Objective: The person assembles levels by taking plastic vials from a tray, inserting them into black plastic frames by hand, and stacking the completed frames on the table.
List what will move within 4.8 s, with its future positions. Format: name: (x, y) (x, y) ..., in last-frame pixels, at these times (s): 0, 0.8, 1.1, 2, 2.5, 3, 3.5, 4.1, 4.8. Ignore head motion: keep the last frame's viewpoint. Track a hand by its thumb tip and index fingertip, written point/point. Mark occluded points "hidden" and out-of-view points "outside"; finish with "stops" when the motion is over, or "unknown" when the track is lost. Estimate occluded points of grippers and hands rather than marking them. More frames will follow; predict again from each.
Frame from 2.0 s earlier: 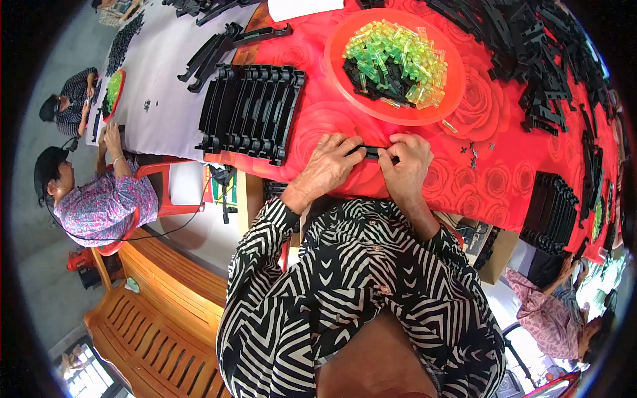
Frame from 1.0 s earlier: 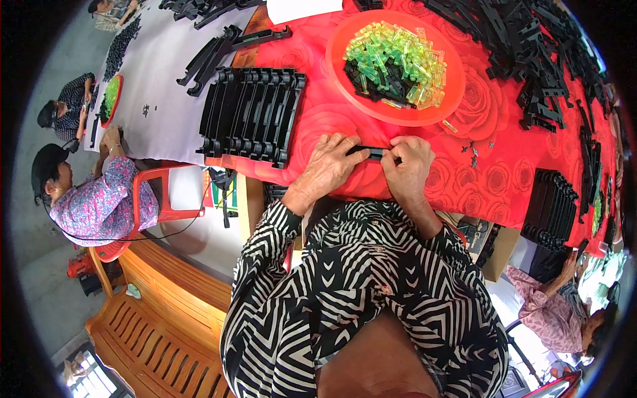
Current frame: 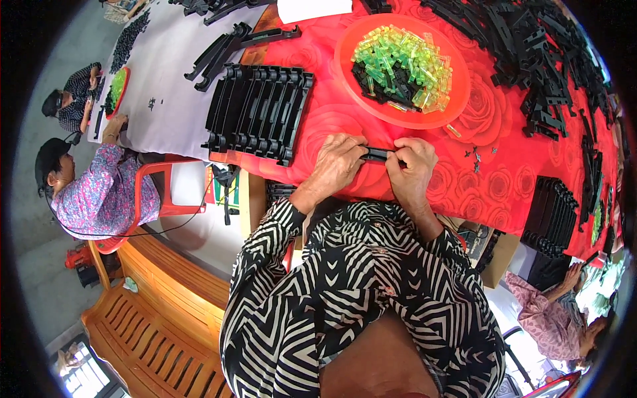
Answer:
right hand: (390, 155)/(396, 160) (389, 153)/(396, 158) (390, 152)/(397, 159) (381, 154)/(390, 149) (379, 152)/(391, 147) (379, 153)/(389, 145) (371, 152)/(386, 141) (375, 149)/(376, 140) (375, 155)/(387, 148)

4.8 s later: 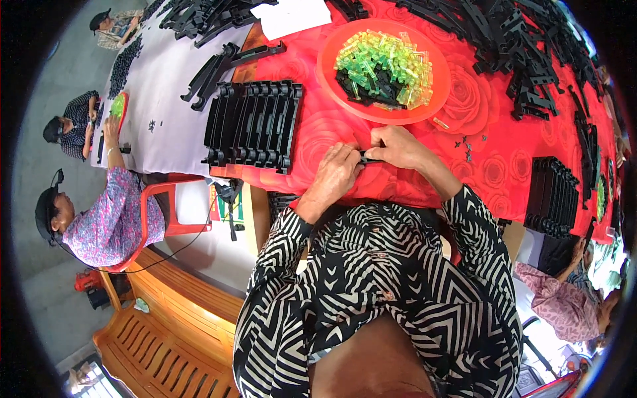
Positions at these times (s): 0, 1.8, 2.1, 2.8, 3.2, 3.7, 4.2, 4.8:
black plastic level frame: (366, 158) (369, 172) (369, 171) (368, 168) (364, 168) stops
right hand: (368, 157)/(379, 150) (380, 172)/(386, 160) (379, 172)/(386, 162) (373, 167)/(377, 158) stops

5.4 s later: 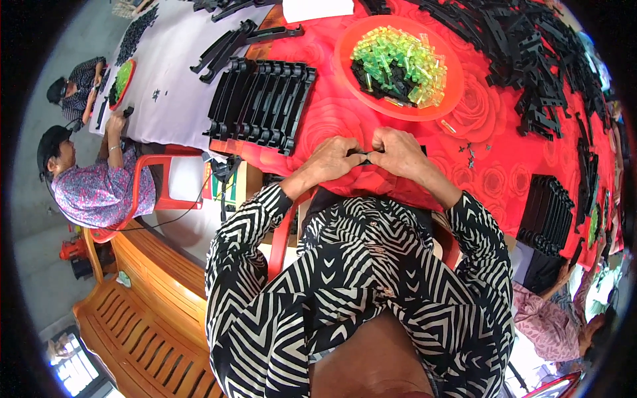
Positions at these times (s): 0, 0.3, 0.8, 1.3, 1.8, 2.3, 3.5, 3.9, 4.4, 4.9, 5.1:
green plastic vial: (449, 127) (449, 127) (449, 127) (448, 122) (403, 149) (384, 151) (380, 149) stops
left hand: (360, 159)/(357, 155) (354, 157)/(349, 153) (350, 153)/(346, 130) (356, 154)/(347, 136) (367, 178)/(369, 153) (369, 174)/(370, 156) (367, 176)/(372, 157) (367, 176)/(371, 157) (370, 177)/(372, 156) (368, 172)/(367, 152) (369, 172)/(368, 152)
right hand: (374, 158)/(381, 148) (390, 163)/(392, 150) (451, 148)/(453, 142) (449, 129)/(454, 127) (406, 155)/(405, 146) (391, 156)/(389, 147) (389, 154)/(391, 152) (386, 160)/(385, 157) (385, 158)/(383, 155) stops

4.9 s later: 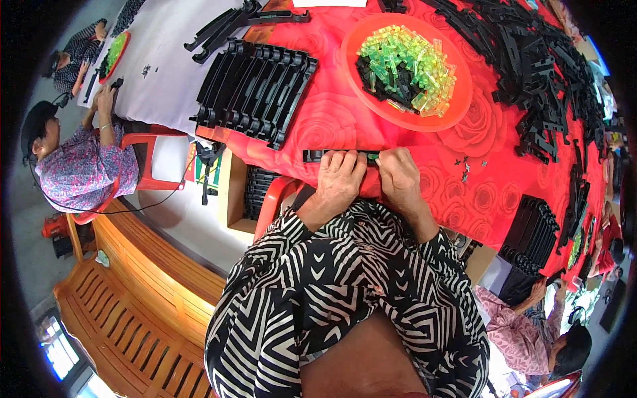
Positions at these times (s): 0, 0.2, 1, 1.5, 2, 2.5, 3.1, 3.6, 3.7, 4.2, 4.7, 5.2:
green plastic vial: (375, 156) (375, 156) (377, 158) (376, 157) (373, 159) (379, 163) (387, 168) (383, 166) (381, 164) (381, 164) (380, 164) (396, 161)
left hand: (360, 174)/(362, 153) (361, 174)/(362, 153) (361, 177)/(365, 156) (360, 179)/(364, 157) (360, 179)/(365, 165) (361, 180)/(366, 165) (364, 184)/(370, 170) (365, 184)/(371, 170) (365, 184)/(370, 171) (365, 186)/(369, 177) (365, 178)/(369, 168) (355, 156)/(353, 144)
right hand: (381, 163)/(381, 157) (382, 163)/(381, 156) (381, 160)/(381, 152) (383, 161)/(382, 156) (382, 169)/(381, 166) (380, 169)/(377, 164) (393, 169)/(395, 162) (390, 171)/(388, 164) (391, 173)/(389, 168) (386, 178)/(386, 175) (386, 168)/(388, 167) (400, 163)/(402, 158)

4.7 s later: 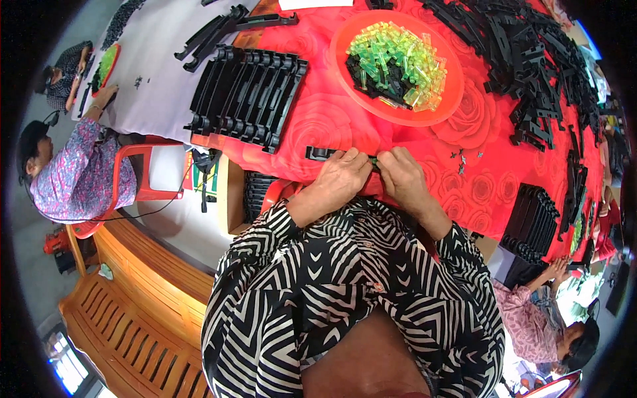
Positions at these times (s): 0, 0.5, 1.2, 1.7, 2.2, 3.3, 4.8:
black plastic level frame: (356, 159) (361, 160) (365, 167) (372, 167) (378, 167) (368, 158) (368, 162)
green plastic vial: (375, 161) (391, 157) (397, 160) (411, 155) (395, 145) (377, 155) (377, 158)
left hand: (361, 176)/(365, 166) (349, 155)/(347, 143) (352, 167)/(348, 158) (363, 169)/(362, 176) (372, 169)/(370, 174) (365, 158)/(357, 149) (362, 161)/(358, 154)
right hand: (382, 165)/(384, 163) (395, 159)/(396, 153) (403, 165)/(405, 159) (420, 157)/(422, 153) (403, 146)/(405, 141) (388, 156)/(389, 151) (389, 165)/(388, 162)

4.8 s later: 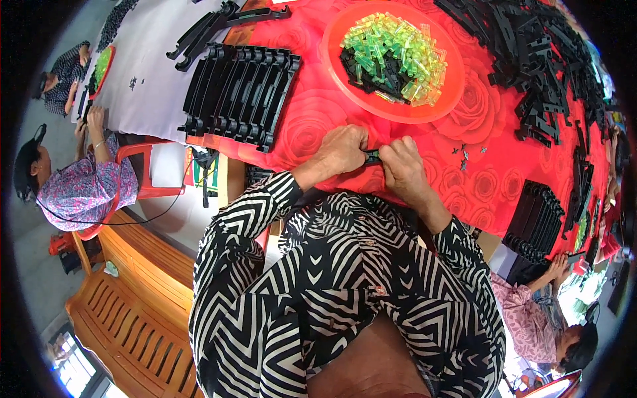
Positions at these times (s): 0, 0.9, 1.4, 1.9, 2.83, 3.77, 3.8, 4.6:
left hand: (360, 156)/(357, 149) (372, 154)/(371, 147) (372, 154)/(372, 149) (374, 157)/(373, 149) (360, 154)/(353, 145) stops
right hand: (388, 161)/(386, 159) (377, 154)/(385, 154) (375, 155)/(384, 154) (368, 129)/(383, 140) (373, 123)/(382, 127) (380, 119)/(391, 137) (381, 119)/(391, 137) (375, 123)/(382, 133)

